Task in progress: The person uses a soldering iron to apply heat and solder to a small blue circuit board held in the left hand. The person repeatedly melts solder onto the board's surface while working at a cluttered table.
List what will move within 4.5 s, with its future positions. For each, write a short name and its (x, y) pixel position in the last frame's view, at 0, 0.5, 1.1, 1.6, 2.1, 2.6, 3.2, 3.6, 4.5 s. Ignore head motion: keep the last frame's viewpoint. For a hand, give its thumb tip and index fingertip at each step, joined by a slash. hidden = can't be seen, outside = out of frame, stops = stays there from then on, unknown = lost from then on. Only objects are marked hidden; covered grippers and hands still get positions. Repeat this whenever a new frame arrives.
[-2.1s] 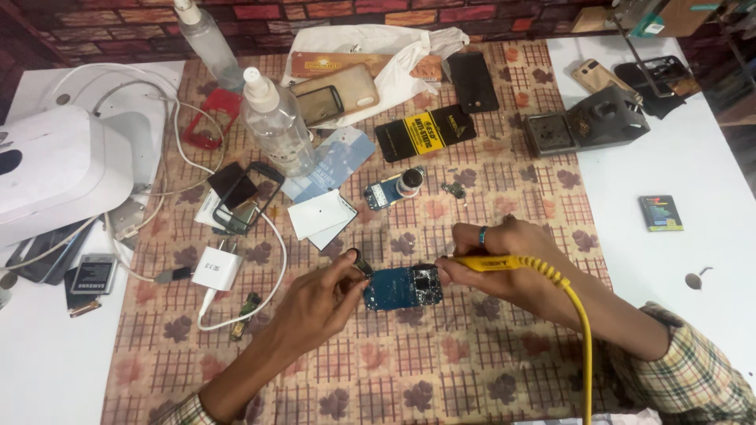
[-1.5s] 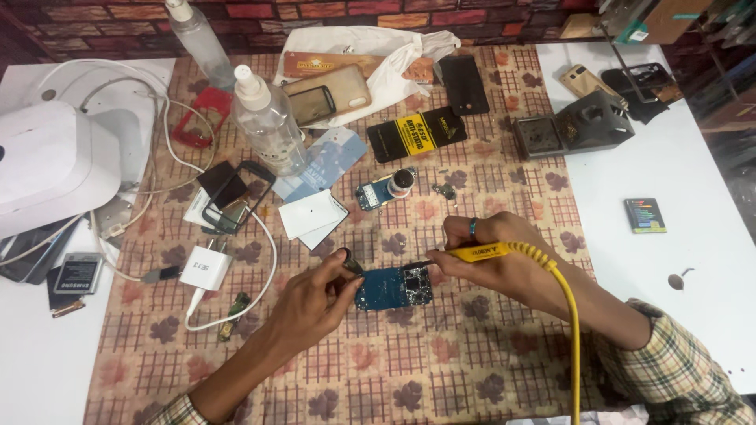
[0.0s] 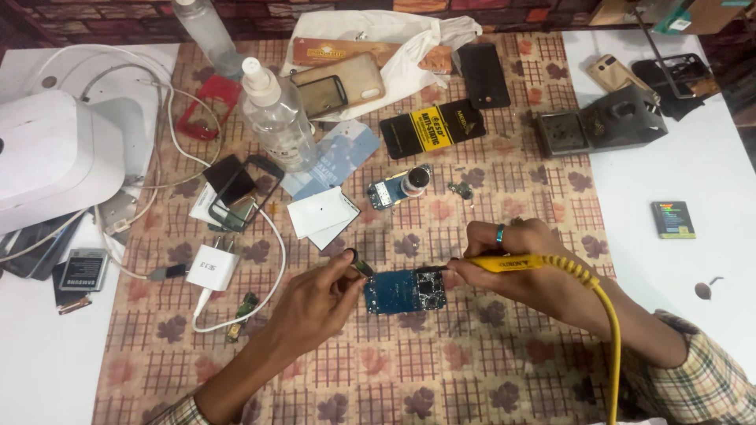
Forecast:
yellow soldering iron: (506, 263) (499, 264) (515, 201) (500, 204) (525, 216) (510, 231) (500, 236) (493, 238) (491, 237)
right hand: (452, 275)/(471, 276) (460, 284)/(471, 269) (503, 212)/(496, 194) (477, 211)/(474, 185) (518, 217)/(512, 213) (488, 233)/(496, 240) (482, 240)/(492, 245) (474, 250)/(493, 262) (465, 253)/(494, 266)

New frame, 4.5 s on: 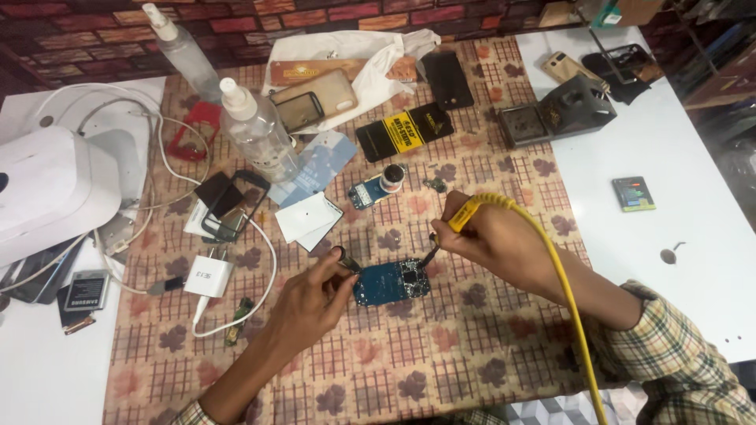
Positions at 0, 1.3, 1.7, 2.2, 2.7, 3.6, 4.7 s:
yellow soldering iron: (461, 217) (463, 234) (467, 218) (461, 222) (464, 224) (475, 252) (471, 246)
left hand: (352, 283)/(335, 248) (357, 266)/(347, 255) (363, 279)/(362, 279) (361, 280)/(351, 271) (361, 276)/(345, 253) (357, 274)/(343, 243) (356, 273)/(338, 241)
right hand: (438, 234)/(466, 245) (431, 252)/(456, 258) (436, 241)/(459, 236) (433, 242)/(461, 246) (439, 243)/(451, 241) (452, 275)/(452, 264) (443, 266)/(458, 260)

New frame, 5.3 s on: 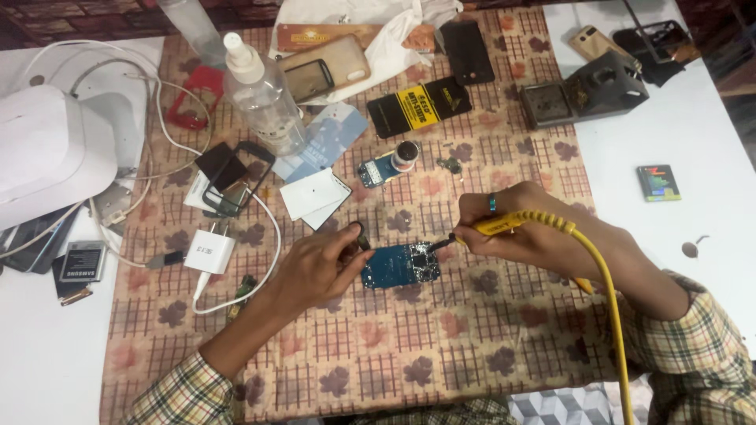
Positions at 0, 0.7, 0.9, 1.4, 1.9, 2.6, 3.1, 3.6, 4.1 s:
left hand: (370, 259)/(354, 226) (368, 255)/(356, 226) (377, 261)/(370, 246) (369, 256)/(352, 225) (369, 257)/(353, 227) (369, 257)/(352, 226) stops

